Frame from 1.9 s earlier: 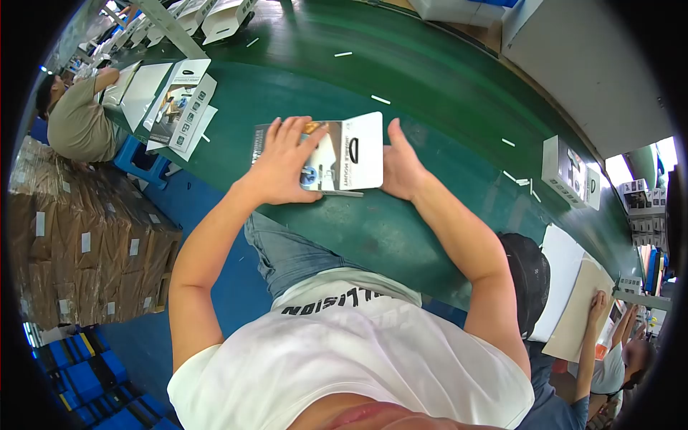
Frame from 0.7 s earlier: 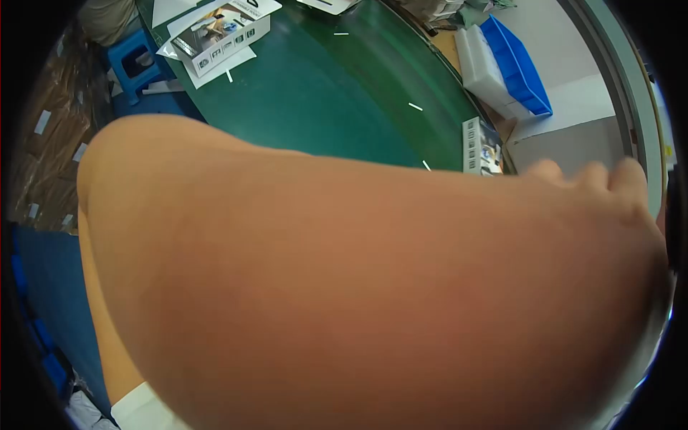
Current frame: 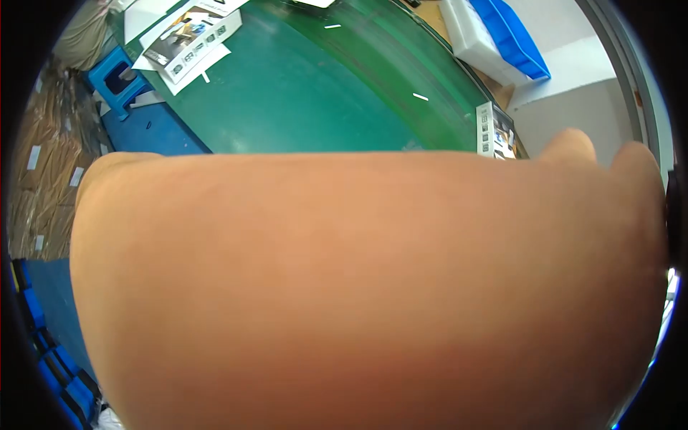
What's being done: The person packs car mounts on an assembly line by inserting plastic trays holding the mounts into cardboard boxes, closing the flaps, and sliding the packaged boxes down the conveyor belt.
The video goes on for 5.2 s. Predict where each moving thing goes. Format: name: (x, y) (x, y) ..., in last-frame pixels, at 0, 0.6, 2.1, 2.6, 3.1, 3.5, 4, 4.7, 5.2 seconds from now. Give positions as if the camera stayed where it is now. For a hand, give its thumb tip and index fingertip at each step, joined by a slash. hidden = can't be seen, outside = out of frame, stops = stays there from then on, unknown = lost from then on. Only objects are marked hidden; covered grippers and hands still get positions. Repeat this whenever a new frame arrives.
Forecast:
white printed car mount box: (191, 38) (191, 38) (198, 11) (192, 30) stops
white printed car mount box: outside outside outside outside (336, 90) (352, 96) (316, 74) (344, 114) (446, 116)
clear tray with black mount: hidden hidden hidden (361, 5) (361, 5) (389, 41) (405, 76) hidden hidden
left hand: (470, 382)/(567, 241) (459, 356)/(541, 223) (185, 46)/(168, 9) (227, 73)/(202, 10) (315, 135)/(328, 70) (317, 131)/(335, 68) (288, 109)/(299, 46) (295, 147)/(325, 88) (288, 123)/(293, 76)
right hand: (427, 172)/(430, 166) (424, 174)/(429, 170) (398, 145)/(417, 128) (393, 4)/outside (367, 106)/(371, 92) (408, 45)/(415, 62) (412, 92)/(414, 98) (410, 102)/(355, 103) (481, 101)/(496, 98)

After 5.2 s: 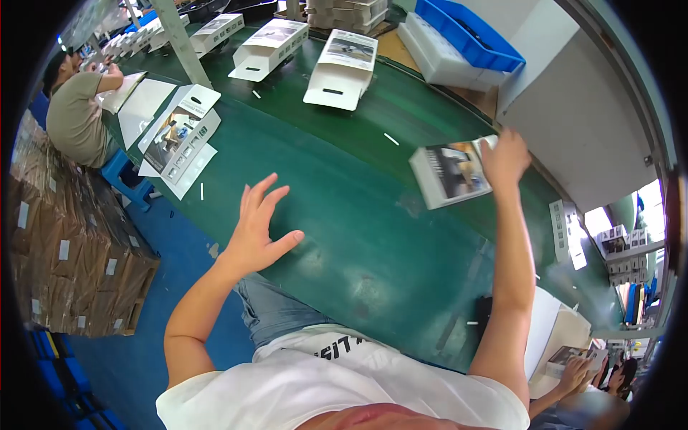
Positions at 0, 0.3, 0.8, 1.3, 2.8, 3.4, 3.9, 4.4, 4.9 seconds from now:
white printed car mount box: (456, 172) (498, 175) stops
white printed car mount box: (342, 68) (348, 66) (327, 175) (306, 164) (293, 175) (289, 174) (288, 170) (292, 168) (298, 162)
clear tray with black mount: hidden hidden (352, 87) (369, 99) (331, 182) (325, 183) (320, 182) (323, 179) hidden
left hand: (299, 234)/(290, 184) (309, 244)/(299, 190) (323, 231)/(318, 158) (290, 208)/(283, 144) (263, 211)/(268, 156) (257, 208)/(267, 158) (262, 208)/(271, 159) (265, 207)/(269, 159) (290, 199)/(294, 154)
right hand: (487, 140)/(501, 130) (347, 105)/(350, 98) (379, 174)/(376, 166) (386, 97)/(396, 107) (317, 175)/(317, 179) (327, 181)/(326, 171) (315, 173)/(318, 157) (319, 174)/(314, 158) (323, 162)/(315, 165)

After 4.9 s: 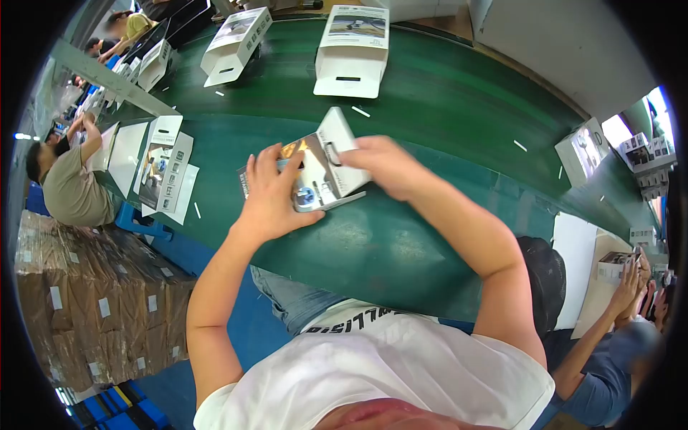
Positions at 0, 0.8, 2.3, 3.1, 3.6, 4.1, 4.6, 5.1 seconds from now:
white printed car mount box: (306, 170) (508, 109) stops
white printed car mount box: (353, 51) (286, 109) (289, 166) (278, 158) (273, 158) (294, 137) (423, 65) (423, 65)
white printed car mount box: (235, 45) (235, 45) (235, 45) (235, 45) (235, 45) (235, 45) (300, 46) (253, 123)
left hand: (312, 214)/(300, 153) (299, 213)/(246, 138) (268, 209)/(264, 150) (266, 203)/(259, 149) (266, 202)/(262, 147) (308, 177)/(298, 125) (301, 176)/(294, 134) (304, 179)/(283, 121)
right hand: (343, 157)/(333, 160) (355, 98)/(352, 90) (330, 160)/(339, 152) (317, 143)/(316, 144) (305, 171)/(296, 162) (341, 118)/(339, 125) (337, 82)/(338, 70) (320, 126)/(324, 111)

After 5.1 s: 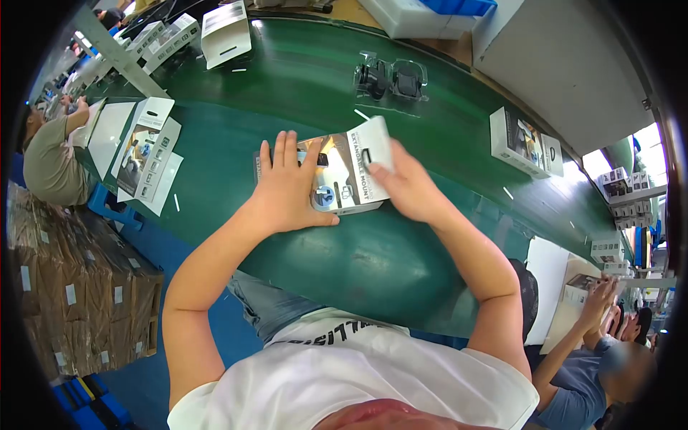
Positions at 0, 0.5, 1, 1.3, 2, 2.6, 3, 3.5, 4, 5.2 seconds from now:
white printed car mount box: (328, 172) (327, 162) (358, 173) (347, 191) (338, 171) (579, 285) stops
white printed car mount box: (226, 32) (226, 32) (226, 32) (226, 32) (226, 32) (284, 34) (256, 155) (257, 155) (250, 133) (358, 142)
clear tray with black mount: (390, 80) (406, 89) (390, 165) (379, 189) hidden hidden hidden hidden hidden hidden
clear tray with black mount: hidden hidden hidden hidden hidden (197, 63) (197, 63) (197, 63) (332, 74) hidden
left hand: (327, 218)/(313, 141) (295, 206)/(286, 133) (293, 200)/(268, 130) (296, 224)/(293, 151) (336, 214)/(326, 143) (297, 225)/(284, 173) (310, 205)/(278, 117) (279, 200)/(256, 134) (256, 185)/(221, 122) (321, 206)/(305, 135)
right hand: (370, 164)/(369, 142) (422, 80)/(433, 91) (400, 169)/(415, 161) (376, 188)/(391, 172) (378, 151)/(368, 158) (323, 66)/(316, 50) (351, 139)/(345, 144) (309, 34)/(332, 31) (366, 86)/(370, 94) (404, 115)/(400, 119)

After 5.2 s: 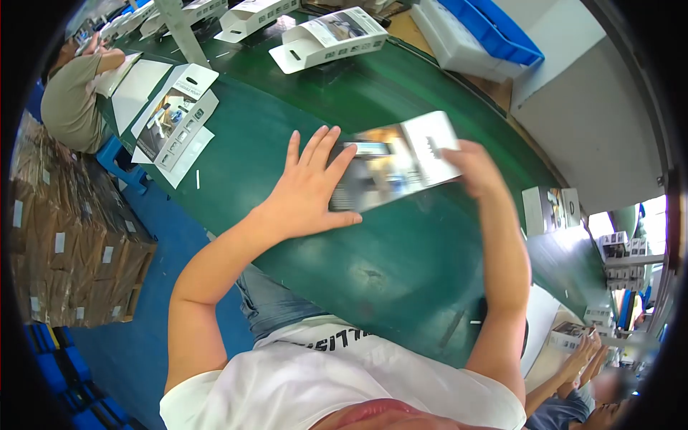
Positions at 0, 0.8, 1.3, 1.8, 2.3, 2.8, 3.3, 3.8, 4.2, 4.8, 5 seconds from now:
white printed car mount box: (389, 163) (538, 195) stops
white printed car mount box: (329, 40) (293, 106) (327, 202) (264, 146) (275, 137) (304, 151) (340, 185) (343, 190) (381, 176) (486, 143) (486, 143)
white printed car mount box: (256, 16) (256, 16) (256, 16) (256, 16) (256, 16) (256, 16) (256, 16) (256, 16) (256, 16) (365, 30) (350, 23)
clear tray with black mount: hidden (296, 46) (296, 46) (367, 66) (424, 96) (428, 115) (379, 194) (375, 199) hidden hidden hidden
left hand: (350, 215)/(352, 146) (287, 172)/(236, 85) (329, 247)/(312, 175) (278, 195)/(257, 129) (273, 193)/(252, 127) (273, 202)/(258, 125) (285, 220)/(286, 143) (285, 220)/(295, 151) (355, 212)/(361, 146) (293, 226)/(286, 176) (268, 227)/(240, 166)
right hand: (440, 148)/(434, 151) (355, 135)/(351, 132) (378, 191)/(386, 179) (390, 67)/(408, 80) (455, 88)/(483, 101) (444, 117)/(438, 125) (369, 194)/(372, 181) (387, 162)/(368, 167) (401, 168)/(394, 167) (354, 60)/(356, 55) (405, 54)/(404, 48)

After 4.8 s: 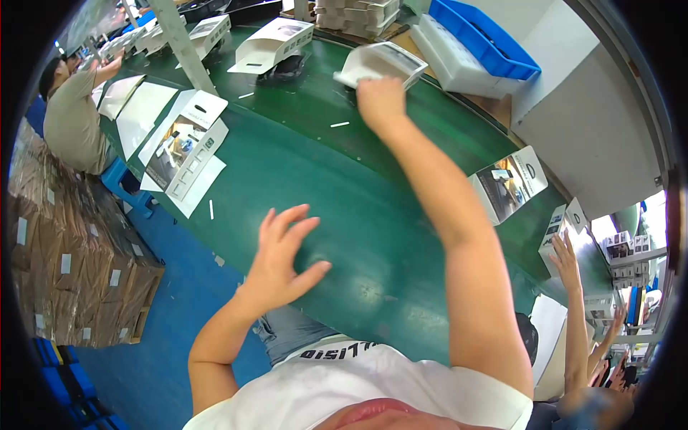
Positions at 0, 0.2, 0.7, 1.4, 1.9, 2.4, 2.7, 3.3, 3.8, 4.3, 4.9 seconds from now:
white printed car mount box: (381, 67) (392, 69) (352, 209) (299, 179) (312, 203) (342, 214) (368, 203) (482, 178) stops
white printed car mount box: (271, 46) (271, 46) (271, 46) (271, 46) (271, 46) (271, 46) (271, 46) (341, 64) (322, 199) (311, 167) (315, 173)
clear tray with black mount: hidden hidden (384, 95) (406, 127) (387, 220) hidden hidden hidden hidden hidden hidden
clear tray with black mount: (283, 69) (283, 69) (283, 69) (283, 69) (283, 69) (283, 69) (283, 69) (283, 69) (283, 69) (390, 109) (377, 184)
left hand: (320, 266)/(313, 220) (297, 270)/(271, 213) (354, 251)/(349, 182) (296, 227)/(278, 157) (301, 247)/(302, 176) (314, 252)/(320, 182) (357, 237)/(360, 173) (315, 249)/(310, 193) (338, 244)/(332, 171) (296, 213)/(281, 145) (291, 215)/(281, 146)
right hand: (368, 94)/(369, 89) (424, 94)/(421, 88) (370, 226)/(381, 182) (421, 129)/(415, 140) (382, 221)/(389, 211) (365, 213)/(350, 208) (408, 194)/(401, 191) (346, 92)/(353, 82) (409, 201)/(395, 182) (407, 114)/(416, 129) (384, 188)/(393, 181)

